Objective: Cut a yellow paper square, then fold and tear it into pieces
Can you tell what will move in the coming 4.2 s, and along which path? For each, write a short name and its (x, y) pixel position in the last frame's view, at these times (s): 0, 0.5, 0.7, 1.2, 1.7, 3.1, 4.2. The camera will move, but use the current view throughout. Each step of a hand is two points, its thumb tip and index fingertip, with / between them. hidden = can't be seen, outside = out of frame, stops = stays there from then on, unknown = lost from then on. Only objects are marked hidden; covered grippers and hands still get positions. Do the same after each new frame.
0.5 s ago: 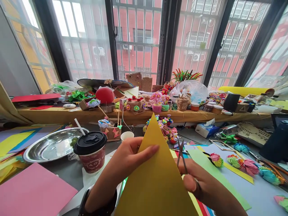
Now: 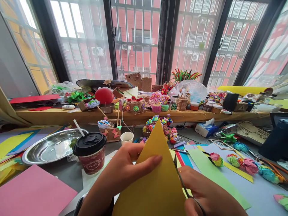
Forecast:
yellow paper square: (154, 187) (155, 186) (156, 184) (157, 187) (157, 189) (146, 175) (141, 152)
small metal scissors: (183, 173) (183, 183) (182, 183) (183, 182) (185, 184) (199, 166) (212, 153)
left hand: (164, 158)/(161, 167) (165, 157)/(162, 169) (165, 156)/(161, 169) (167, 159)/(163, 169) (167, 162)/(163, 170) (147, 138)/(145, 145) (141, 134)/(142, 135)

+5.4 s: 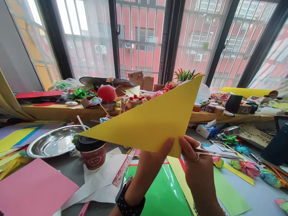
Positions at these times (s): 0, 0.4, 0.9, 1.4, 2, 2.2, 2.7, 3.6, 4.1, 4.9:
yellow paper square: (155, 120) (129, 124) (120, 126) (119, 128) stops
small metal scissors: (206, 152) (202, 147) (174, 167) stops
left hand: (173, 138)/(169, 128) (157, 131)/(150, 127) (154, 130)/(147, 125) (156, 132)/(150, 129) (159, 137)/(156, 128) (160, 138)/(156, 129) (159, 138)/(157, 131) (159, 137)/(156, 129) (159, 136)/(155, 127) (159, 137)/(156, 129)
right hand: (181, 139)/(181, 137) (195, 150)/(179, 176) (179, 199)/(164, 212) (180, 195)/(166, 210) (171, 190)/(167, 212) (168, 188)/(168, 214) (166, 193)/(170, 213) (180, 196)/outside (176, 192)/outside (181, 193)/outside

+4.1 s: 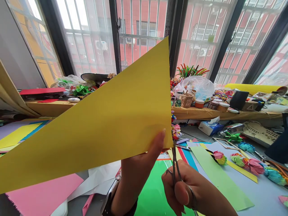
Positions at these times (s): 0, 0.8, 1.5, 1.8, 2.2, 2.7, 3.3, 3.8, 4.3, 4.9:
yellow paper square: (121, 122) (121, 123) (122, 122) (124, 123) (125, 123) (125, 124) (132, 124) (138, 126) (136, 129) (138, 129)
small metal scissors: (175, 163) (176, 164) (176, 163) (178, 163) (178, 162) (178, 162) (185, 160) (189, 165) (189, 163) (191, 161)
left hand: (161, 131)/(156, 122) (161, 132)/(158, 124) (161, 133)/(158, 125) (163, 135)/(161, 128) (164, 136)/(160, 128) (165, 135)/(161, 129) (169, 140)/(172, 139) (172, 145)/(162, 131) (172, 144)/(170, 135) (174, 144)/(174, 138)
right hand: (178, 188)/(180, 213) (184, 189)/(179, 213) (182, 184)/(183, 213) (187, 185)/(178, 212) (189, 188)/(175, 212) (181, 180)/(183, 210) (195, 183)/(178, 206) (199, 186)/(175, 197) (195, 182)/(183, 205) (196, 178)/(183, 202)

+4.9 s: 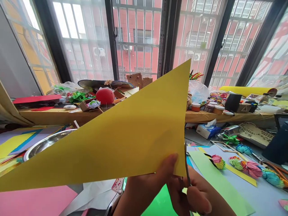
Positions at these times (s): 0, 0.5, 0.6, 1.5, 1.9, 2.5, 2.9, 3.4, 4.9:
yellow paper square: (134, 139) (145, 140) (146, 140) (122, 126) (141, 131) (137, 127) (135, 125) (137, 125) (146, 127)
small metal scissors: (187, 171) (198, 171) (198, 170) (159, 178) (157, 180) (160, 176) (165, 173) (164, 174) (158, 184)
left hand: (170, 154)/(170, 148) (180, 163)/(179, 165) (179, 162)/(178, 165) (134, 154)/(135, 146) (127, 141)/(125, 146) unknown
right hand: (191, 191)/(181, 215) (211, 192)/(183, 208) (211, 192)/(185, 209) (159, 198)/(168, 192) (161, 195)/(163, 181) (164, 189)/(162, 171) (168, 182)/(163, 172) (169, 177)/(158, 176) (155, 165)/(161, 132)

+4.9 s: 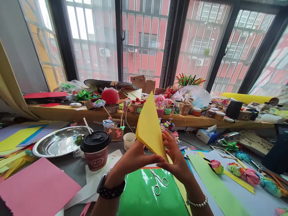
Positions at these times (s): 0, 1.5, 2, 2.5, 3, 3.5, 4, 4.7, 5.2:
yellow paper square: (151, 127) (171, 125) (167, 129) (162, 134) (159, 136) (155, 136) (151, 135) (156, 130) (154, 135)
left hand: (164, 159)/(163, 139) (143, 133)/(151, 124) (148, 133)/(152, 128) (143, 133)/(150, 130) (141, 133)/(149, 130) (139, 132)/(145, 128) (133, 131)/(139, 127) (141, 134)/(144, 130) (141, 136)/(145, 131)
right hand: (157, 162)/(164, 133) (180, 145)/(186, 130) (174, 153)/(177, 143) (172, 153)/(172, 144) (169, 148)/(169, 146) (182, 140)/(175, 137) (175, 141)/(181, 130) (178, 144)/(186, 128) (178, 141)/(182, 132)

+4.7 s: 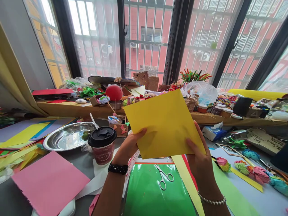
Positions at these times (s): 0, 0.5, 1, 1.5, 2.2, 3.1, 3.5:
yellow paper square: (163, 126) (160, 131) (159, 129) (156, 130) (168, 147) (175, 138) (173, 136)
left hand: (147, 130)/(150, 126) (148, 132)/(151, 127) (146, 131)/(148, 127) (139, 131)/(144, 126) (147, 139)/(153, 138) (163, 136)/(169, 131) (163, 132)/(167, 129)
right hand: (187, 140)/(194, 124) (185, 137)/(189, 128) (184, 138)/(186, 126) (184, 138)/(180, 133) (188, 136)/(186, 138) (190, 136)/(188, 133) (194, 141)/(186, 128)

